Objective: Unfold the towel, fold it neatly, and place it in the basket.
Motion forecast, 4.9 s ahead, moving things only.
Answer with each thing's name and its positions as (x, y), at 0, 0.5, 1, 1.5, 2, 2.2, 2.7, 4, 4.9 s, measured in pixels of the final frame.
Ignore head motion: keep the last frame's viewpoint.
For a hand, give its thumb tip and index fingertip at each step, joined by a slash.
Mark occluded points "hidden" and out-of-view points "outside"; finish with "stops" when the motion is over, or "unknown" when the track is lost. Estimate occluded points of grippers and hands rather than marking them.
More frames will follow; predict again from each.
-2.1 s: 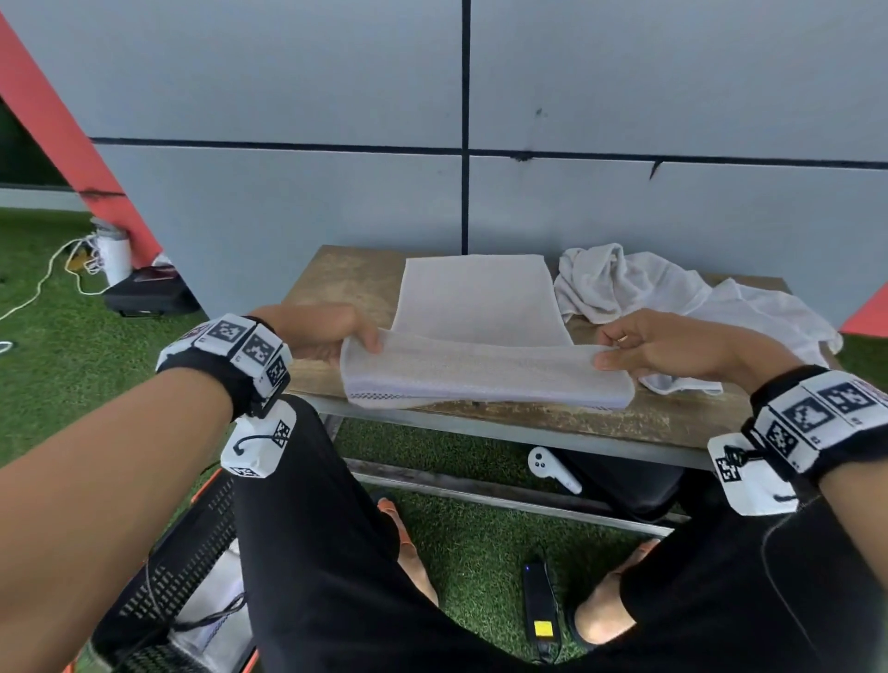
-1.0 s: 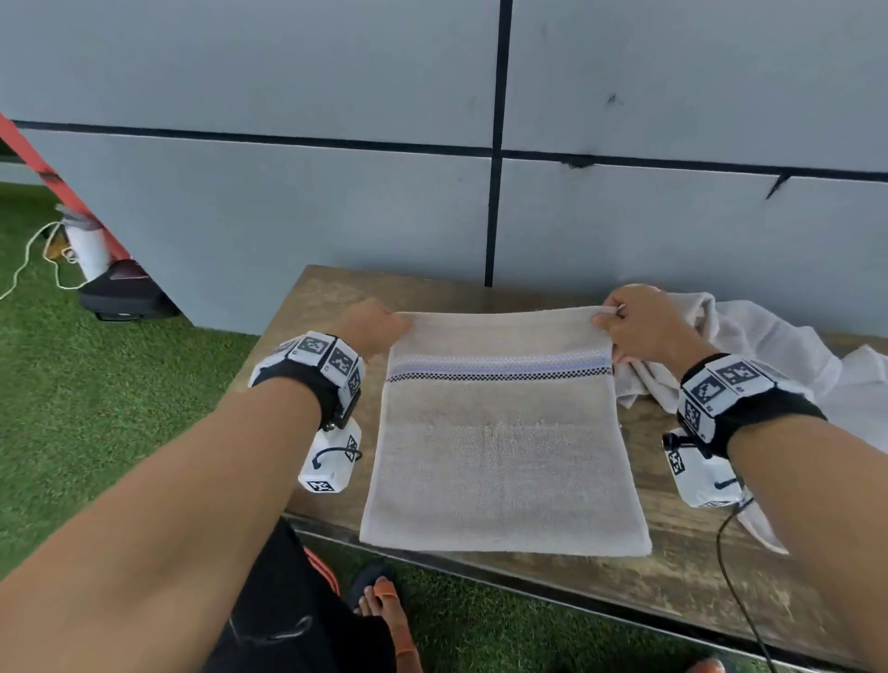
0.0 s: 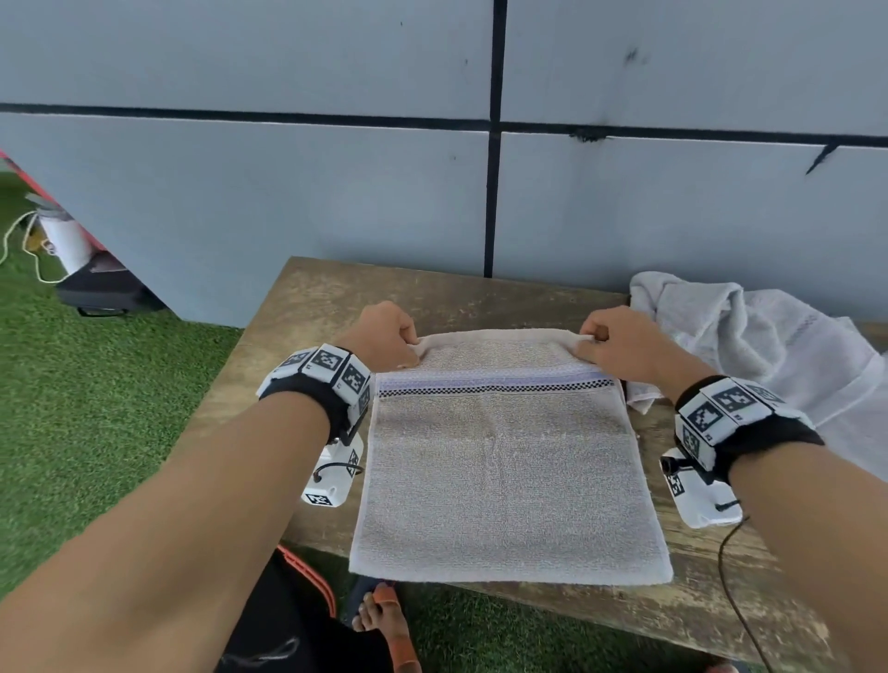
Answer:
white towel with checkered stripe: (505, 455) (507, 463) (507, 501) (507, 510) (507, 509) (507, 507) (507, 466) stops
left hand: (420, 358)/(413, 358) (386, 359)/(385, 352) (385, 449)/(380, 447) (365, 442)/(371, 438) (365, 436)/(369, 440) (365, 434)/(368, 438) (345, 329)/(348, 341) (376, 522)/(369, 525) (387, 525)/(375, 527)
right hand: (578, 343)/(588, 350) (640, 350)/(638, 357) (647, 453)/(645, 448) (655, 447)/(667, 442) (660, 441)/(660, 439) (655, 441)/(656, 440) (696, 350)/(675, 347) (664, 531)/(656, 533) (653, 523)/(662, 534)

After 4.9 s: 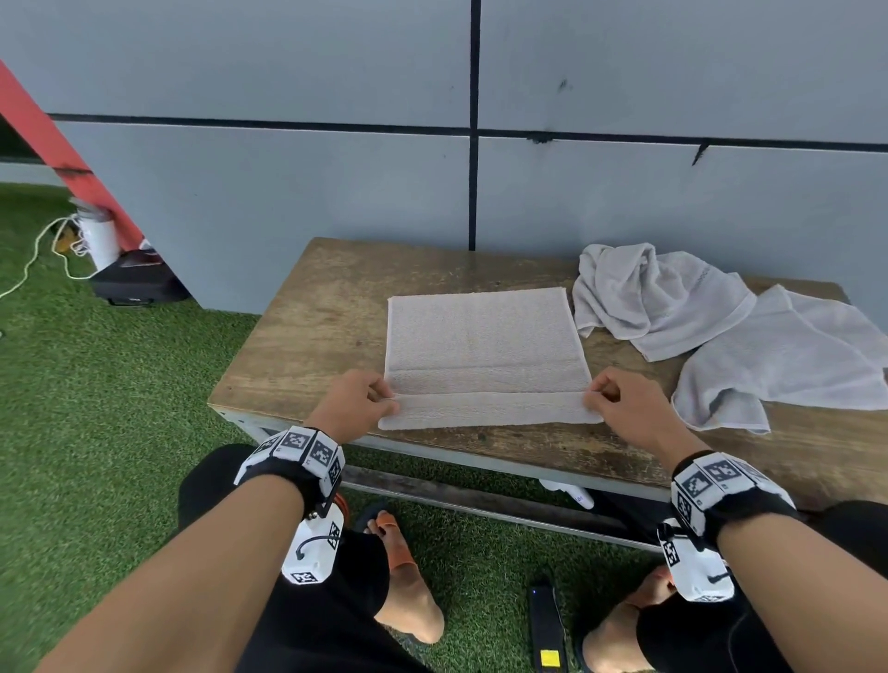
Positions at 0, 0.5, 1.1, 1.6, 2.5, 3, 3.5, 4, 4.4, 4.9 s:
white towel with checkered stripe: (486, 361) (485, 358) (488, 338) (491, 367) (489, 389) (489, 391) (486, 333) (490, 378) stops
left hand: (397, 405)/(387, 406) (395, 402)/(384, 409) (389, 346)/(387, 347) (378, 386)/(377, 380) (397, 349)/(395, 355) (397, 352)/(391, 350) (386, 295)/(385, 298) (393, 418)/(383, 408) (396, 398)/(379, 416) (440, 365)/(429, 344)
right hand: (585, 396)/(591, 401) (591, 391)/(602, 401) (600, 340)/(596, 345) (617, 379)/(624, 385) (569, 341)/(576, 351) (567, 346)/(566, 342) (596, 294)/(591, 301) (603, 428)/(597, 410) (599, 400)/(614, 415) (534, 372)/(540, 343)

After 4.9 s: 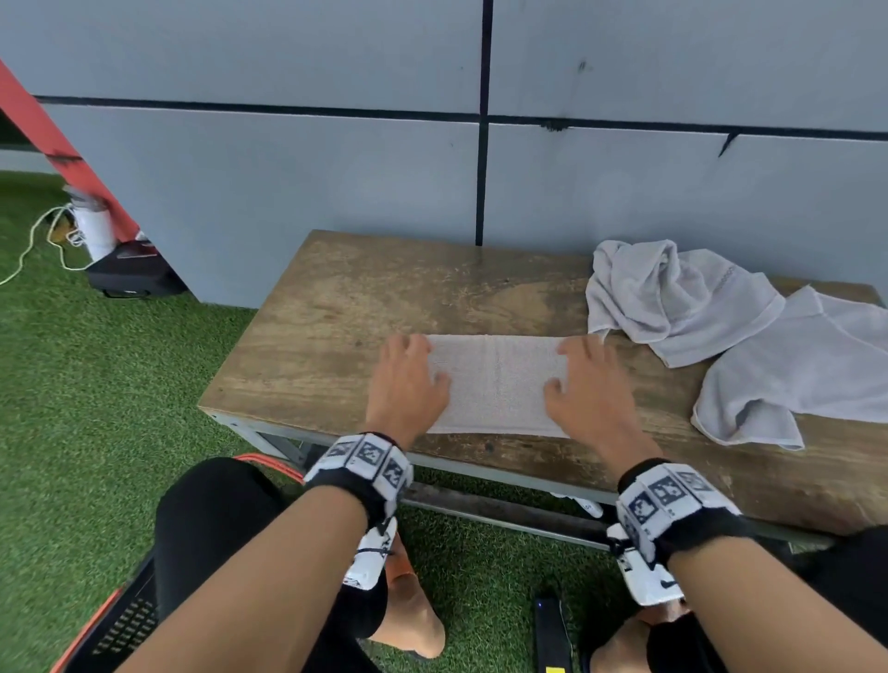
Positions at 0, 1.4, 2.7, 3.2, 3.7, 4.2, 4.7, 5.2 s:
white towel with checkered stripe: (497, 384) (495, 386) (496, 391) (492, 395) (498, 379) (491, 408) (472, 393) (469, 390)
left hand: (446, 370)/(434, 346) (433, 377)/(411, 341) (434, 423)/(421, 412) (410, 479)/(459, 417) (475, 415)/(478, 409) (454, 381)/(432, 419) (428, 359)/(424, 393) (430, 351)/(407, 367)
right hand: (548, 380)/(554, 348) (544, 382)/(572, 347) (542, 417)/(541, 408) (553, 433)/(536, 389) (537, 483)/(520, 420) (528, 400)/(524, 405) (503, 377)/(514, 390) (506, 374)/(520, 374)

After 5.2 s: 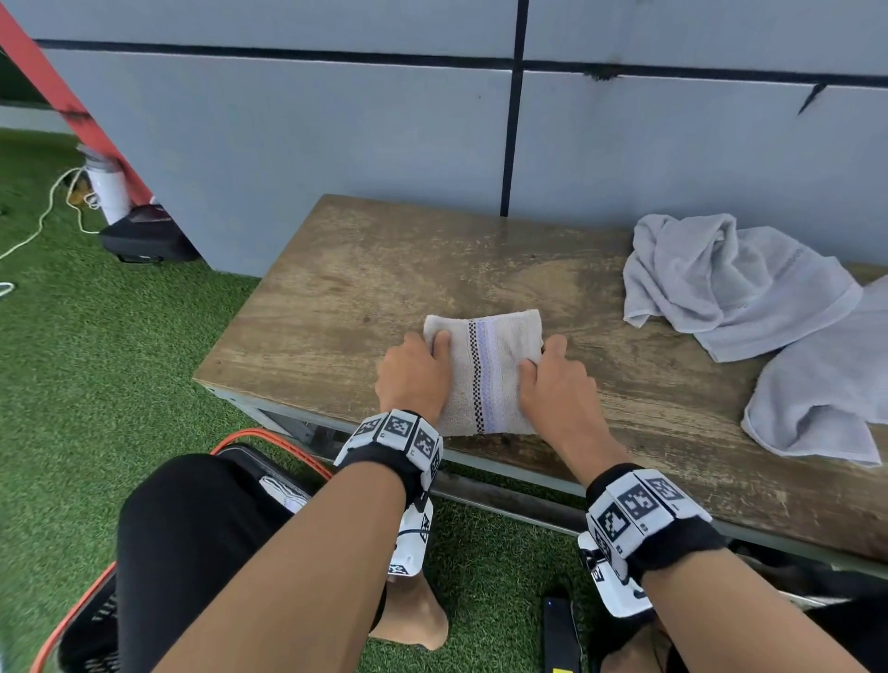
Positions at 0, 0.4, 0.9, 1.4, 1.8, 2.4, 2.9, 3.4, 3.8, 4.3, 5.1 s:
white towel with checkered stripe: (486, 375) (490, 379) (499, 384) (500, 400) (497, 399) (289, 325) outside (191, 536) (217, 569) (202, 601) (196, 599)
left hand: (445, 330)/(419, 346) (446, 342)/(434, 334) (451, 389)/(430, 408) (452, 400)/(420, 420) (472, 370)/(453, 399) (210, 274)/(253, 292) outside (166, 557)/(175, 568) (196, 587)/(189, 600) (166, 638)/(175, 627) (180, 619)/(169, 628)
right hand: (528, 359)/(544, 360) (530, 358)/(543, 361) (566, 377)/(588, 391) (539, 388)/(556, 393) (532, 377)/(537, 367) (354, 296)/(361, 261) (49, 367)/(33, 331) (215, 508)/(206, 494) (244, 537)/(231, 543) (227, 570)/(212, 581) (225, 554)/(222, 551)

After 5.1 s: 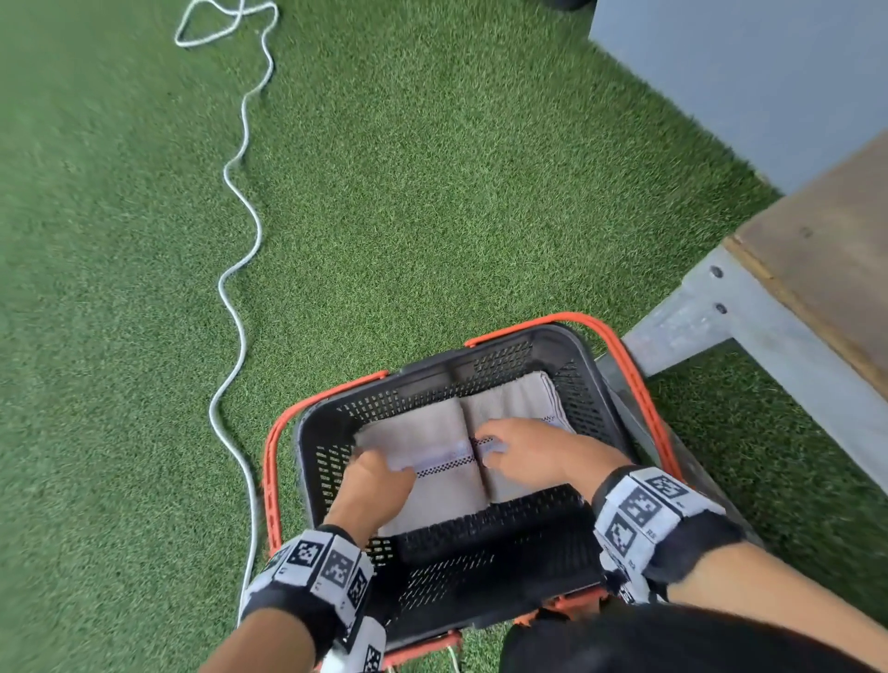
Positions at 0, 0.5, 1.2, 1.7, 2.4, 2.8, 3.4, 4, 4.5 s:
white towel with checkered stripe: (427, 465) (407, 515) hidden hidden hidden hidden hidden hidden hidden
left hand: (405, 470)/(385, 459) (414, 394)/(401, 424) unknown
right hand: (485, 452)/(473, 434) (613, 373)/(606, 387) unknown

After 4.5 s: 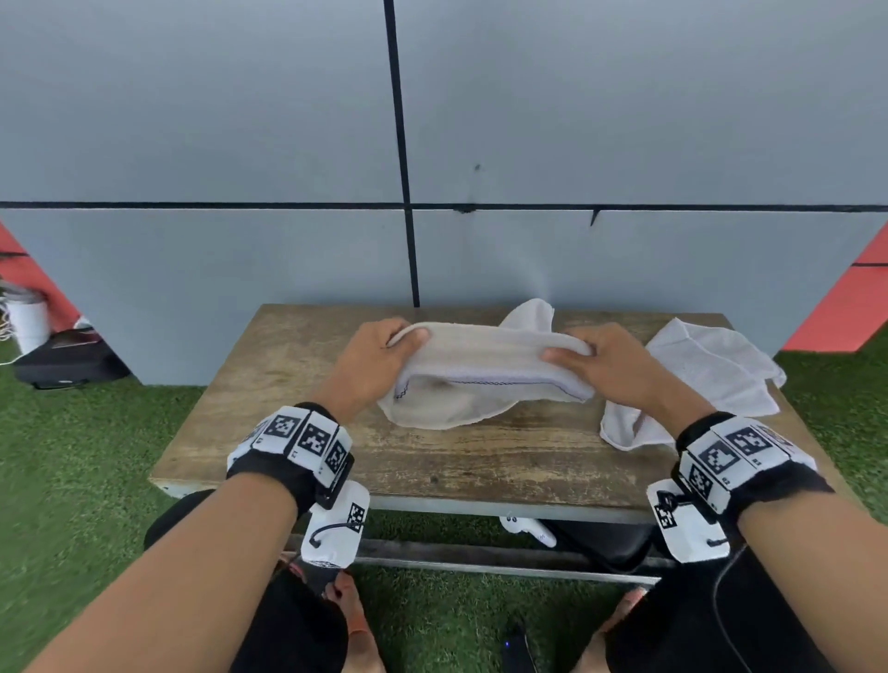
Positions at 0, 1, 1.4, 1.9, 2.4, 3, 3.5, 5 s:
white towel with checkered stripe: (486, 369) (497, 305) (480, 237) (484, 233) (484, 259) (490, 316) (487, 373) (483, 410)
left hand: (428, 331)/(416, 357) (470, 267)/(454, 280) (409, 164)/(419, 166) (413, 152)/(419, 161) (411, 197)/(412, 206) (396, 301)/(386, 312) (398, 414)/(393, 425) (371, 451)/(388, 453)
right hand: (543, 350)/(567, 372) (531, 268)/(549, 266) (540, 166)/(549, 183) (550, 160)/(547, 175) (552, 194)/(556, 209) (587, 314)/(587, 322) (596, 422)/(587, 430) (574, 436)/(563, 445)

